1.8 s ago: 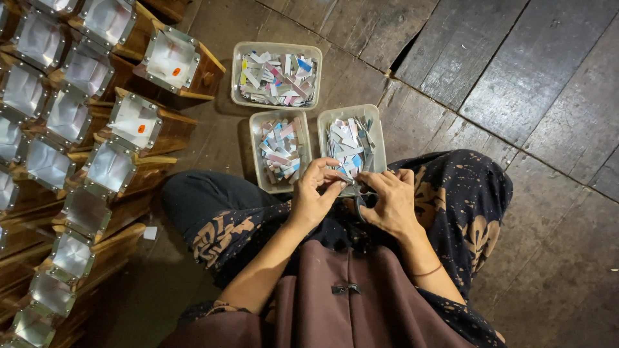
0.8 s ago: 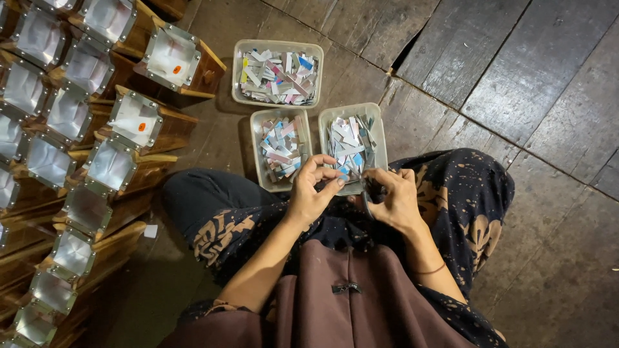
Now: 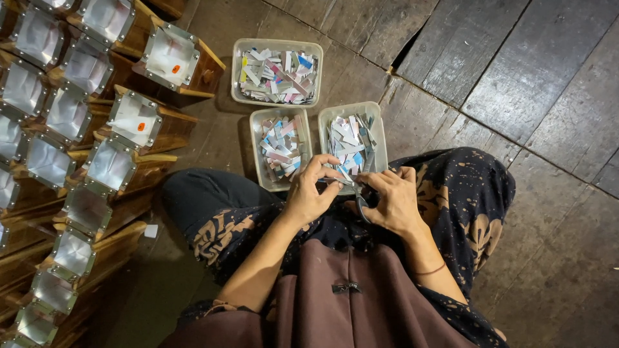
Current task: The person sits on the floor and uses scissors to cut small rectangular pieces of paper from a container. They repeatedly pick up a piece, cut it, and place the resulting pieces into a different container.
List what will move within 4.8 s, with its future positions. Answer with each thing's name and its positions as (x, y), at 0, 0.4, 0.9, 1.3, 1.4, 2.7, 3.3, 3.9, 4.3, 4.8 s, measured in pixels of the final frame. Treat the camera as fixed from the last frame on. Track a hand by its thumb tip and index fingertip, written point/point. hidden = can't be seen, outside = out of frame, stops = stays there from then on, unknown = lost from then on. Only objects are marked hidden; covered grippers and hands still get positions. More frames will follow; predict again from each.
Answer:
dark-handled scissors: (358, 193) (358, 193) (395, 167) (378, 176) (379, 173) (356, 203) (350, 201) (351, 202) (353, 199) (357, 204)
left hand: (340, 184)/(339, 163) (339, 185)/(337, 163) (306, 158)/(309, 152) (356, 164)/(358, 146) (359, 154)/(360, 149) (337, 190)/(329, 172) (340, 193)/(331, 176) stops
right hand: (352, 206)/(360, 182) (350, 207)/(360, 184) (374, 172)/(391, 159) (365, 181)/(380, 164) (363, 181)/(378, 165) (344, 213)/(356, 192) (348, 216)/(353, 194) (354, 219)/(351, 195) (353, 212)/(356, 192) (345, 220)/(357, 197)

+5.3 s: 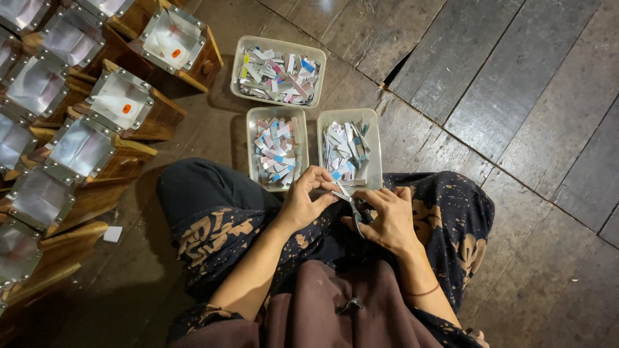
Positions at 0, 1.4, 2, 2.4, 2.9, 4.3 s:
left hand: (338, 196)/(331, 182) (330, 176)/(320, 171) (340, 188)/(332, 173) (343, 193)/(332, 178) (345, 193)/(332, 179) (338, 198)/(335, 177)

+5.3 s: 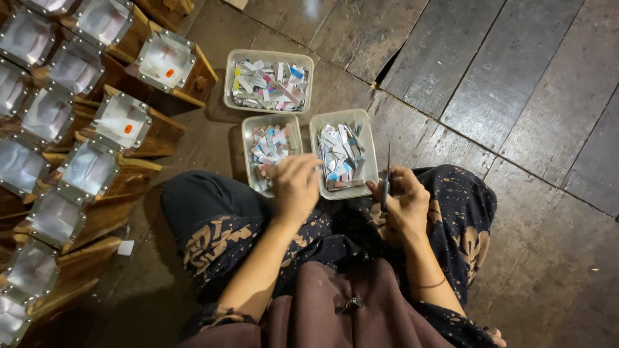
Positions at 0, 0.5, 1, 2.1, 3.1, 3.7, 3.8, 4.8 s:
dark-handled scissors: (387, 179) (386, 181) (368, 187) (357, 196) (362, 193) (356, 198) stops
small blue-tipped paper strip: hidden hidden (334, 170) (344, 182) (341, 181) (342, 180) (342, 180) (334, 177)
left hand: (319, 169)/(323, 163) (358, 166)/(356, 160) (336, 176)/(333, 165) (343, 189)/(334, 172) (340, 184)/(328, 168) (338, 190)/(332, 172) (338, 190)/(332, 172) (329, 177)/(320, 173)
right hand: (367, 186)/(383, 174) (366, 186)/(381, 176) (352, 197)/(366, 183) (352, 212)/(359, 189) (350, 209)/(362, 189) (344, 216)/(358, 193) stops

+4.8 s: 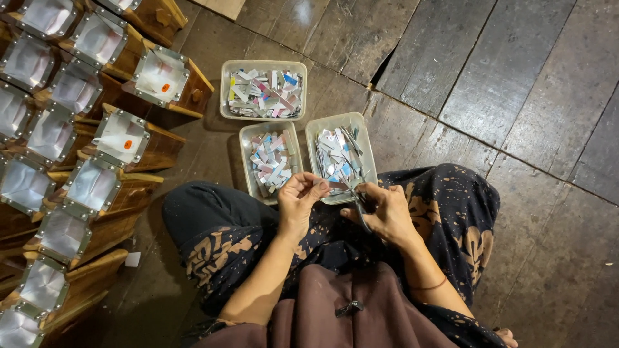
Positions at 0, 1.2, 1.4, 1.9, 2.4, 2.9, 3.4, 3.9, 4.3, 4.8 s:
dark-handled scissors: (355, 197) (351, 203) (350, 203) (351, 203) (353, 202) (351, 204) (350, 204) (350, 204) (351, 203) (386, 184)
left hand: (325, 182)/(317, 178) (341, 196)/(329, 183) (343, 197)/(329, 184) (343, 197)/(328, 184) (343, 194)/(328, 182) (336, 196)/(325, 180) (336, 199)/(327, 184) (338, 199)/(326, 185) (342, 198)/(327, 184) (326, 173)/(335, 170)
right hand: (345, 218)/(355, 196) (353, 222)/(352, 196) (347, 218)/(352, 198) (352, 221)/(350, 196) (354, 217)/(353, 195) (339, 222)/(353, 198) (340, 222)/(353, 197) (340, 220)/(352, 198) (344, 215)/(354, 197) (362, 188)/(380, 176)

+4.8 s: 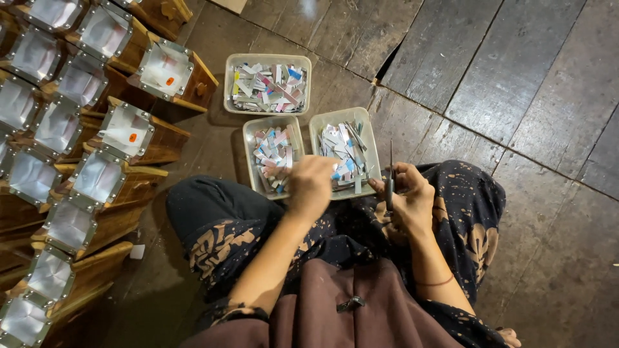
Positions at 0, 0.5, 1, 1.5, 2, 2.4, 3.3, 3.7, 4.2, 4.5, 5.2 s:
dark-handled scissors: (390, 180) (385, 181) (360, 195) (357, 197) (357, 197) (357, 198) (359, 199) (355, 201) (354, 202) (355, 202) (363, 193)
small blue-tipped paper strip: hidden (359, 185) (336, 181) (346, 185) (349, 185) (348, 185) (339, 186) (342, 187) (341, 189) (342, 188) (328, 176)
left hand: (330, 168)/(339, 166) (354, 189)/(362, 183) (337, 186)/(338, 173) (343, 190)/(345, 180) (343, 190)/(346, 181) (345, 190)/(346, 181) (337, 190)/(337, 167) (334, 195)/(336, 172) (334, 199)/(336, 176) (332, 198)/(334, 177) (330, 175)/(325, 169)
right hand: (366, 184)/(384, 172) (366, 187)/(381, 175) (350, 207)/(358, 188) (345, 213)/(358, 190) (350, 208)/(357, 192) (353, 209)/(358, 189) (344, 217)/(357, 190) (342, 219)/(357, 195) (343, 218)/(356, 195) (343, 217)/(355, 196) (348, 208)/(357, 191)

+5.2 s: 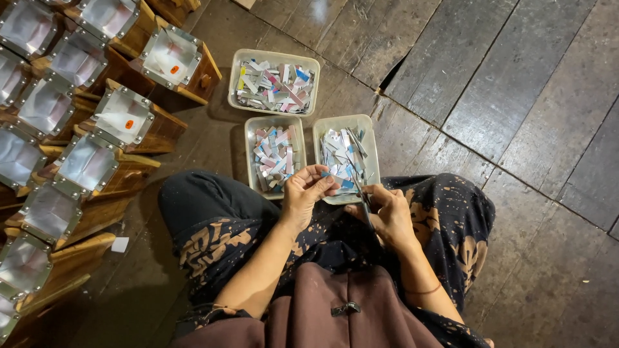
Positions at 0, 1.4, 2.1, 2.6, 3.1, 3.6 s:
dark-handled scissors: (364, 197) (357, 203) (365, 200) (357, 204) (357, 205) (377, 198)
small blue-tipped paper strip: (331, 178) (345, 189) (342, 190) (345, 193) (345, 194) (312, 176)
left hand: (333, 177)/(327, 171) (345, 196)/(336, 176) (343, 191)/(334, 172) (340, 198)/(338, 176) (339, 198)/(337, 178) (323, 179)/(325, 174)
right hand: (347, 212)/(358, 196) (359, 217)/(359, 196) (351, 211)/(363, 191) (345, 220)/(358, 197) (345, 216)/(359, 197) (363, 201)/(376, 187)

